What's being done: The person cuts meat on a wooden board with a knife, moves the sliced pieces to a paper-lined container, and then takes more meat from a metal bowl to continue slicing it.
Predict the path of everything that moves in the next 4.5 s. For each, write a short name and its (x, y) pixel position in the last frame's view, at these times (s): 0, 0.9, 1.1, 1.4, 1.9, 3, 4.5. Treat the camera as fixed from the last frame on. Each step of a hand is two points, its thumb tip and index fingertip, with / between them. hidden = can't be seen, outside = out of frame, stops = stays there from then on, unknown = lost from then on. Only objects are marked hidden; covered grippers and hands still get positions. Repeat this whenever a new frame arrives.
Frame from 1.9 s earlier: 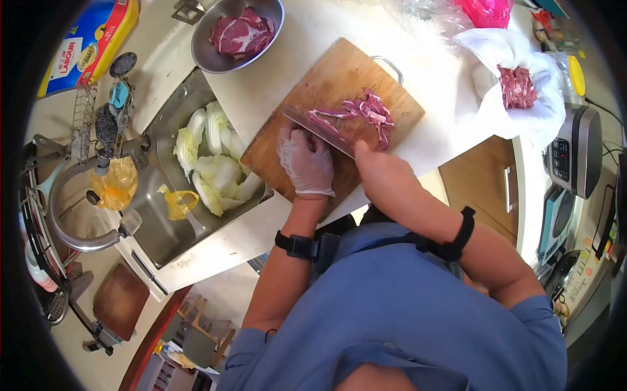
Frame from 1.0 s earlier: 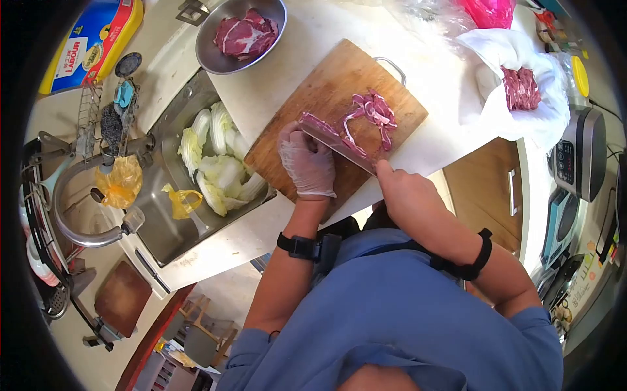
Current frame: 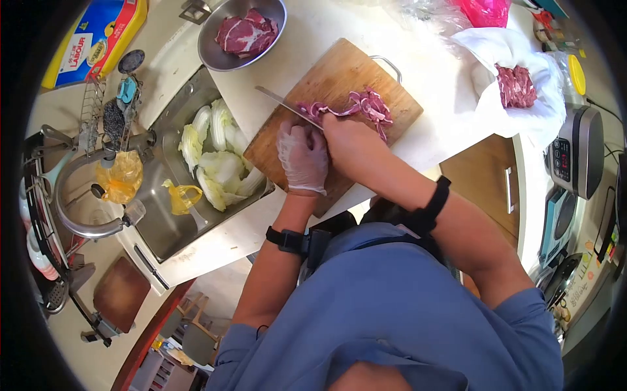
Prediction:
steel cleaver knife: (296, 110) (316, 122) (336, 130) (338, 137) (321, 132) (346, 123) (337, 125)
left hand: (315, 131)/(310, 132) (315, 131)/(309, 130) (312, 131)/(307, 129) (314, 131)/(308, 129) (316, 134)/(310, 132) (313, 135)/(307, 133) (298, 135)/(291, 130)
right hand: (333, 135)/(335, 133) (345, 148)/(346, 140) (369, 159)/(375, 156) (371, 169)/(378, 165) (364, 168)/(363, 161) (381, 159)/(387, 156) (372, 166)/(376, 160)

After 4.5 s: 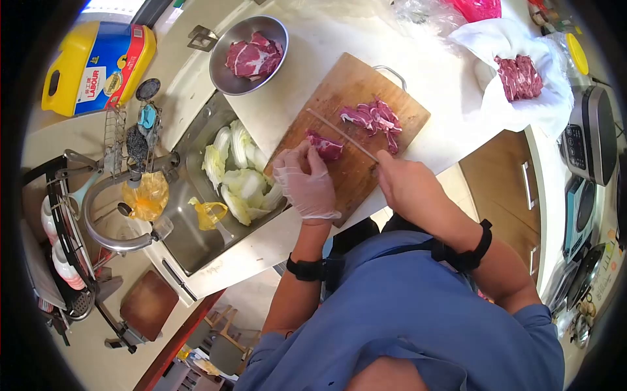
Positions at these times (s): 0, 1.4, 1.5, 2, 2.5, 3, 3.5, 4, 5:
steel cleaver knife: (347, 138) (332, 154) (331, 142) (321, 152) (325, 146) (322, 145) (323, 149) (321, 151) (337, 146)
left hand: (311, 150)/(305, 146) (325, 151)/(318, 148) (322, 151)/(317, 148) (320, 148)/(311, 147) (323, 149)/(317, 147) (314, 150)/(310, 149) (318, 150)/(313, 150) (327, 148)/(309, 137) (322, 147)/(314, 147)
right hand: (383, 174)/(387, 168) (375, 183)/(376, 178) (368, 169)/(370, 164) (369, 182)/(367, 174) (376, 175)/(374, 168) (363, 169)/(366, 161) (368, 172)/(371, 164) (372, 176)/(370, 169) (382, 169)/(381, 163)

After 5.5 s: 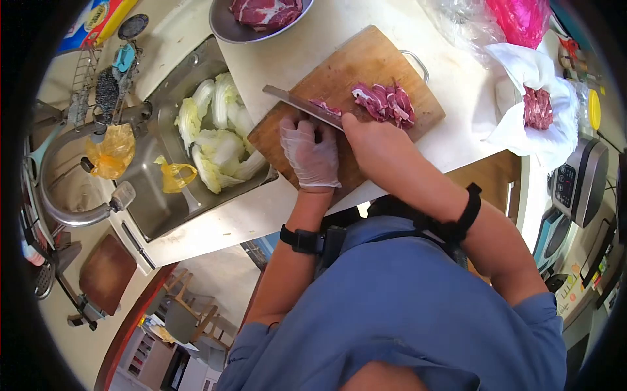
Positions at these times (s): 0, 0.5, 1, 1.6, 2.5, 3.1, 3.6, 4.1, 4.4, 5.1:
steel cleaver knife: (309, 109) (301, 100) (329, 123) (325, 127) (331, 130) (347, 132) (302, 115) (362, 107) (347, 122) (385, 135)
chunk of raw meat: (317, 120) (317, 119) (317, 125) (318, 129) (317, 132) (319, 127) (313, 127) (314, 130) (318, 131) (327, 133)
left hand: (323, 124)/(315, 121) (321, 125)/(318, 121) (324, 122)/(314, 117) (332, 124)/(317, 114) (320, 127)/(312, 125) (319, 128)/(316, 130) (318, 135)/(314, 135) (313, 139)/(310, 142) (316, 131)/(307, 121) (319, 147)/(318, 132)
right hand: (360, 141)/(358, 131) (352, 131)/(352, 123) (383, 161)/(379, 152) (373, 159)/(373, 152) (386, 164)/(383, 156) (394, 164)/(394, 157) (347, 143)/(348, 134) (395, 143)/(401, 135) (380, 160)/(386, 152) (414, 172)/(422, 171)

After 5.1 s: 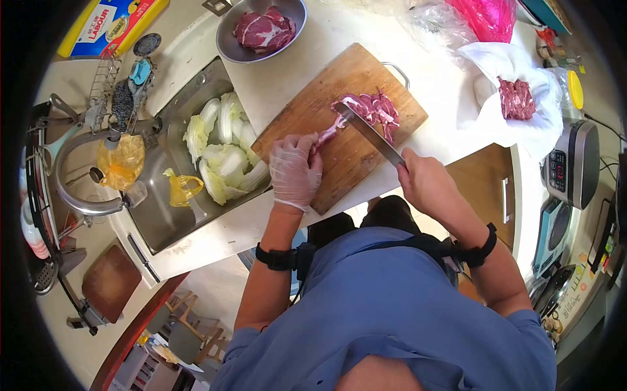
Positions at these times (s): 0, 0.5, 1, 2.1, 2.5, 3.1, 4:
steel cleaver knife: (372, 136) (325, 127) (348, 123) (363, 145) (362, 125) (360, 125) (330, 136)
chunk of raw meat: (321, 140) (323, 148) (316, 134) (319, 123) (323, 124) (324, 134) (321, 141)
left hand: (315, 153)/(313, 139) (324, 159)/(323, 150) (315, 142)/(306, 136) (317, 129)/(312, 127) (320, 126)/(316, 122) (312, 122)/(308, 113) (325, 138)/(319, 134)
right hand: (402, 167)/(409, 166) (363, 155)/(365, 148) (374, 153)/(381, 151) (385, 182)/(392, 180) (393, 162)/(399, 159) (391, 156)/(395, 153) (371, 178)/(370, 169)

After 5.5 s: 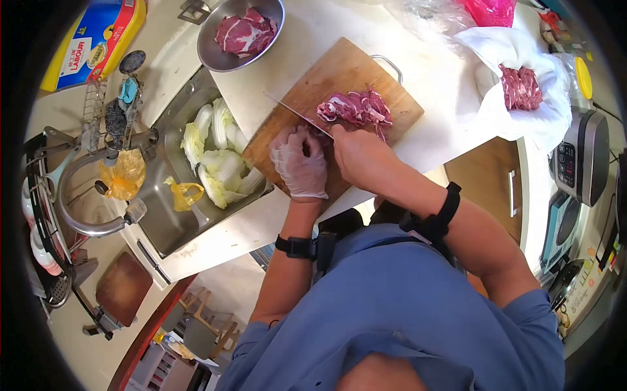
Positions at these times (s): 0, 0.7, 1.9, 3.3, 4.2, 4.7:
steel cleaver knife: (304, 117) (328, 137) (325, 144) (323, 151) (332, 122) (324, 153)
chunk of raw meat: (315, 136) (309, 135) (308, 143) (305, 142) (309, 137) (304, 144)
right hand: (341, 149)/(345, 143) (363, 174)/(367, 167) (364, 173)/(367, 168) (368, 190)/(370, 178) (364, 160)/(367, 153) (373, 189)/(369, 179)

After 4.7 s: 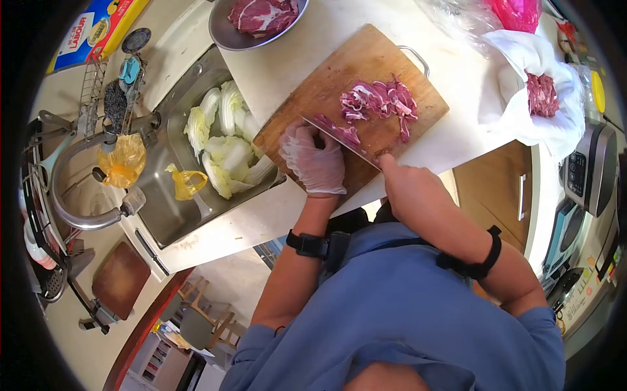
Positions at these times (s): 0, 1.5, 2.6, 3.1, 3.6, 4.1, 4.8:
steel cleaver knife: (346, 145) (339, 123) (363, 121) (377, 150) (341, 146) (338, 140) (347, 139)
chunk of raw meat: (323, 133) (328, 116) (329, 125) (331, 126) (324, 130) stops
left hand: (327, 128)/(318, 131) (327, 124)/(324, 117) (308, 131)/(301, 127) (325, 126)/(314, 120) (327, 127)/(316, 129) (334, 133)/(319, 121) (322, 127)/(312, 129)
right hand: (397, 186)/(394, 175) (378, 167)/(379, 156) (391, 160)/(401, 156) (414, 187)/(415, 180) (385, 184)/(386, 175) (378, 176)/(381, 169) (393, 178)/(393, 169)

